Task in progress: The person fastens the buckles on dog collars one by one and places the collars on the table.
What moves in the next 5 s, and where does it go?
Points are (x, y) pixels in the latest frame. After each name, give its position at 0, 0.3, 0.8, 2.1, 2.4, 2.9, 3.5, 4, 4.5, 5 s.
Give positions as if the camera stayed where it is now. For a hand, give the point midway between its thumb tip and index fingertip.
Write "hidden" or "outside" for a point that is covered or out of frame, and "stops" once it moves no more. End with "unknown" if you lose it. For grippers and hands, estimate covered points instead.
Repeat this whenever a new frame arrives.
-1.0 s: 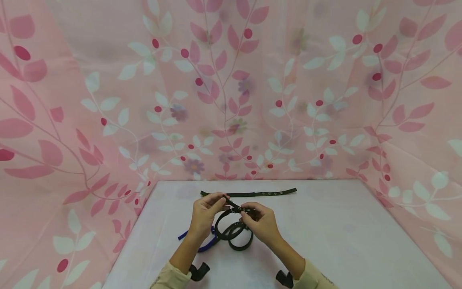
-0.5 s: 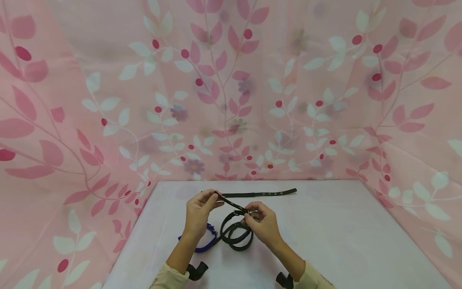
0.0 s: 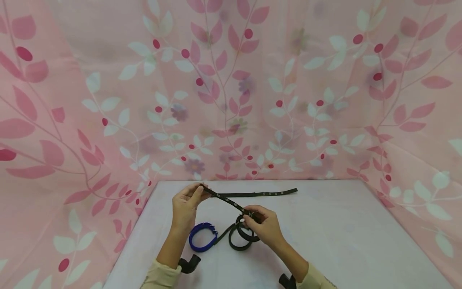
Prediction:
black dog collar: (245, 221) (246, 220) (247, 221) (251, 219) (245, 220) (245, 223) (241, 226) (233, 223) stops
left hand: (201, 187) (200, 187) (200, 189) (246, 216) (244, 214) (247, 219) (240, 220) (234, 213) (232, 209) (237, 215)
right hand: (242, 215) (243, 215) (244, 216) (252, 209) (250, 209) (248, 203) (255, 198) (253, 204) (246, 214) (244, 217)

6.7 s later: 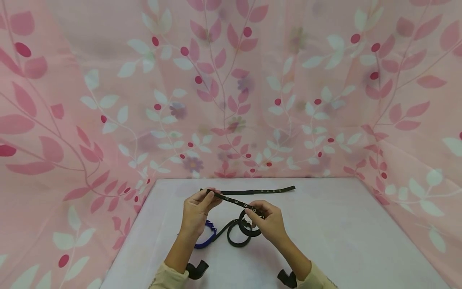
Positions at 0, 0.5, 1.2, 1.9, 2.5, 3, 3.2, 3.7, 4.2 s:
black dog collar: (248, 218) (254, 220) (258, 225) (270, 222) (278, 223) (277, 227) (277, 227) (276, 229) (275, 232)
left hand: (214, 192) (219, 205) (247, 220) (262, 217) (272, 227) (271, 231) (272, 230) (271, 232) (263, 210)
right hand: (246, 211) (251, 207) (249, 214) (273, 216) (281, 223) (278, 230) (277, 231) (276, 236) (283, 218)

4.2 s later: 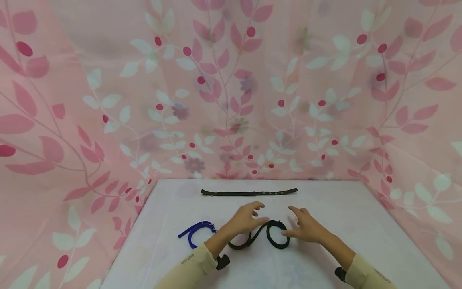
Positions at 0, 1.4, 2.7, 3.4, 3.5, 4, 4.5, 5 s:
olive green dog collar: (249, 193) (246, 194) (254, 205) (252, 225) (253, 228) (254, 238) (251, 236) (249, 238)
left hand: (265, 213) (208, 195) (205, 192) (207, 191) (209, 190) (230, 198) (240, 201) (244, 202)
right hand: (285, 221) (280, 199) (297, 196) (290, 197) (285, 198) (260, 208) (247, 205) (243, 204)

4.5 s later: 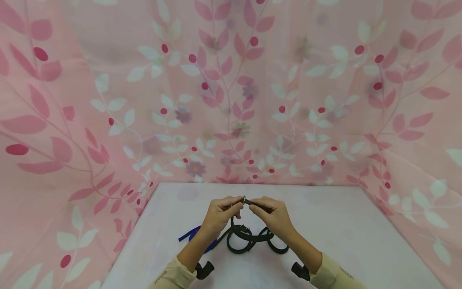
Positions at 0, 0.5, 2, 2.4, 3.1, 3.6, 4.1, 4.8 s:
olive green dog collar: (252, 238) (249, 240) (254, 214) (254, 212) (257, 214) (251, 220) (242, 225) (247, 237)
left hand: (242, 203) (245, 205) (197, 173) (197, 179) (216, 198) (243, 215) (241, 221) (248, 231)
right hand: (248, 207) (244, 206) (249, 209) (251, 208) (255, 208) (252, 211) (247, 213) (253, 196)

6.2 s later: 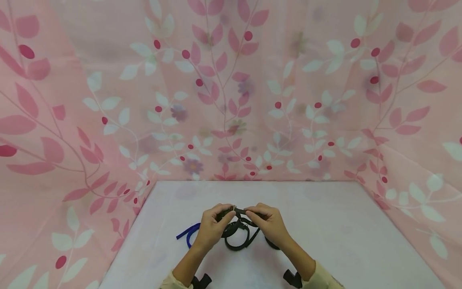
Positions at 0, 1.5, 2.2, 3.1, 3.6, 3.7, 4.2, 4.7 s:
olive green dog collar: (232, 220) (237, 221) (250, 222) (249, 218) (248, 219) (248, 220) (243, 225) (237, 223)
left hand: (234, 212) (234, 204) (205, 186) (212, 195) (245, 216) (246, 217) (241, 219) (236, 215)
right hand: (244, 214) (240, 213) (244, 213) (246, 209) (248, 206) (248, 207) (253, 198) (259, 194)

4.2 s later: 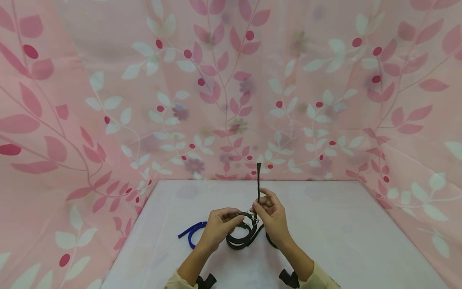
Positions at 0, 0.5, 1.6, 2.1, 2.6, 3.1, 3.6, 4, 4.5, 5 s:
olive green dog collar: (244, 224) (238, 222) (233, 218) (233, 221) (237, 222) (237, 227) (238, 225) (242, 224) (247, 229) (247, 220)
left hand: (243, 218) (237, 214) (232, 212) (233, 215) (238, 216) (235, 213) (222, 203) (220, 203) (238, 219) (244, 209)
right hand: (255, 197) (260, 193) (244, 215) (244, 218) (241, 215) (237, 217) (240, 216) (243, 212) (246, 214) (255, 213)

